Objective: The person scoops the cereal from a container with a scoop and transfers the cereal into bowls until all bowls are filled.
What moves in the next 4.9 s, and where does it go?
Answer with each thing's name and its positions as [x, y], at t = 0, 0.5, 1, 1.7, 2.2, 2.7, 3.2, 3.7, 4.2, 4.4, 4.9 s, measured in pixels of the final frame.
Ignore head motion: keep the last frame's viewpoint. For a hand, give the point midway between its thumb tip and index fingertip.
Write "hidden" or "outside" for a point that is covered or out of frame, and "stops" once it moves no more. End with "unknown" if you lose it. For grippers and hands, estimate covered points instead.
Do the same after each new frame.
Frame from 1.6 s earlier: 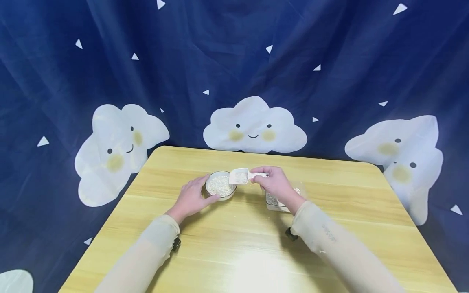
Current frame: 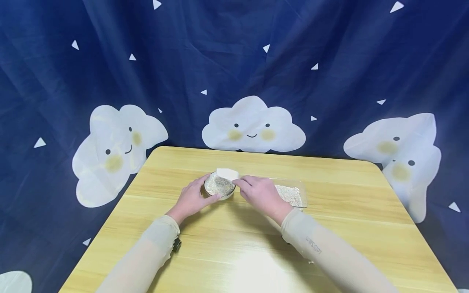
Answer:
white plastic scoop: [229, 175] [250, 172] [300, 186] [299, 192] [296, 190] [290, 190] [289, 193] [284, 193] [288, 190] [293, 185] [299, 180]
left hand: [212, 185] [212, 185] [215, 184] [265, 193] stops
right hand: [236, 184] [260, 175] [310, 187] [307, 191] [304, 190] [299, 191] [298, 194] [295, 195] [302, 192] [308, 190] [314, 188]

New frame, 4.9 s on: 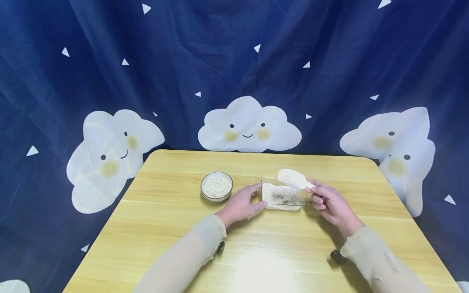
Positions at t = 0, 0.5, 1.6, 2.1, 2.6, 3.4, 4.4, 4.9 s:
white plastic scoop: [295, 179] [294, 178] [255, 173] [232, 181] [226, 184] [230, 183] [222, 179] [226, 182]
left hand: [263, 193] [262, 194] [209, 186] stops
right hand: [309, 186] [310, 186] [269, 174] [243, 180] [234, 184] [238, 181] [227, 178] [233, 181]

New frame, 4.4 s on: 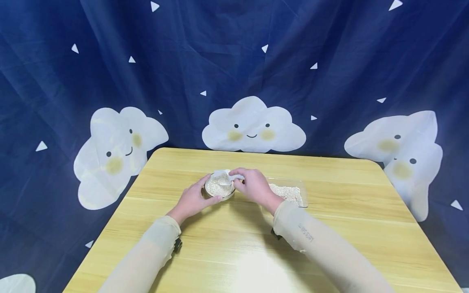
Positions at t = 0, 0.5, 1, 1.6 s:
right hand: [231, 178] [238, 181] [231, 185] [237, 186]

